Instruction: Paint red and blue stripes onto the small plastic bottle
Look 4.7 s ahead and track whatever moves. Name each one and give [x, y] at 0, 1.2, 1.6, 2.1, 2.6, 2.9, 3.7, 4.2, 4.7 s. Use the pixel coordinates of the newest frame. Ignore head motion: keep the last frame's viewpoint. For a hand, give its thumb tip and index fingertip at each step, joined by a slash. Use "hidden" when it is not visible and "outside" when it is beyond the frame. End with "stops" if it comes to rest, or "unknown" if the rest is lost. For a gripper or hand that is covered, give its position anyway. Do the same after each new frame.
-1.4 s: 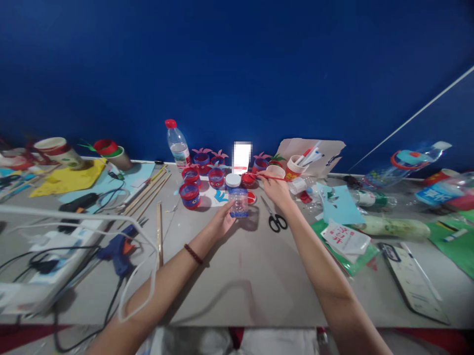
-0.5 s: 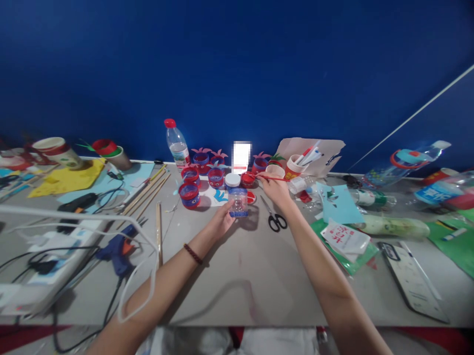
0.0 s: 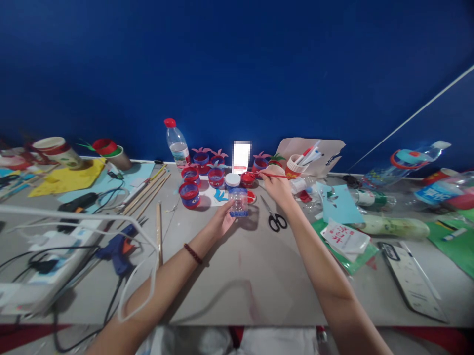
long red paintbrush: [270, 175] [269, 177] [270, 175] [276, 172] [298, 163] [298, 162] [286, 169] [264, 188] [256, 190]
left hand: [234, 199]/[240, 199] [234, 199]/[240, 199] [235, 199]/[240, 199] [234, 199]/[240, 199] [232, 199]/[239, 198] [230, 198]/[237, 197] [226, 195]/[233, 194] stops
right hand: [263, 173]/[257, 175] [262, 175]/[256, 177] [262, 174]/[257, 175] [265, 173]/[259, 175] [281, 156]/[278, 166] [285, 156]/[283, 164] [268, 165]/[267, 171] [245, 181]/[249, 179] [237, 190]/[245, 181]

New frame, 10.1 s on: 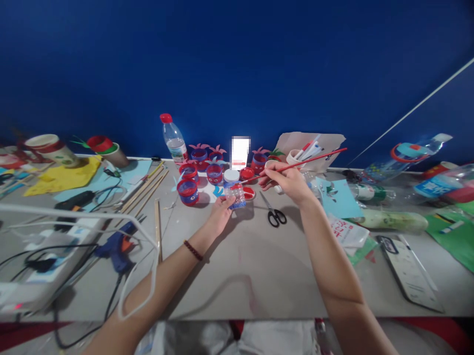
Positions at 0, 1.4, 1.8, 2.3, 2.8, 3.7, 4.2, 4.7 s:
right hand: [263, 170]/[265, 176] [256, 175]/[257, 181] [260, 174]/[261, 181] [266, 168]/[266, 175] [257, 174]/[257, 180] [254, 176]/[255, 182] [261, 174]/[263, 181] [256, 174]/[258, 180]

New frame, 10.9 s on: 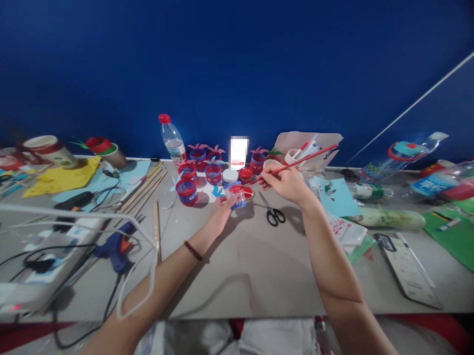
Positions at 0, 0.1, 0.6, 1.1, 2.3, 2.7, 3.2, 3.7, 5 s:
long red paintbrush: [286, 168] [291, 166] [282, 170] [282, 171] [284, 170] [281, 172] [287, 169] [276, 174] [286, 171]
right hand: [258, 174]/[262, 181] [260, 173]/[262, 180] [250, 177]/[252, 184] [251, 177]/[253, 183] [256, 175]/[256, 182] [251, 179]/[252, 185] [258, 176]/[258, 183] [251, 181]/[251, 190] [256, 176]/[256, 183]

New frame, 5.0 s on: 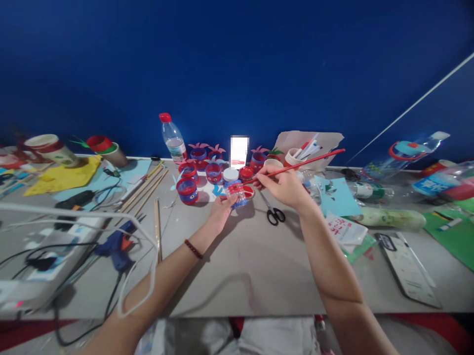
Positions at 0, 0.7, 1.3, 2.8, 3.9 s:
long red paintbrush: [287, 170] [285, 170] [279, 175] stops

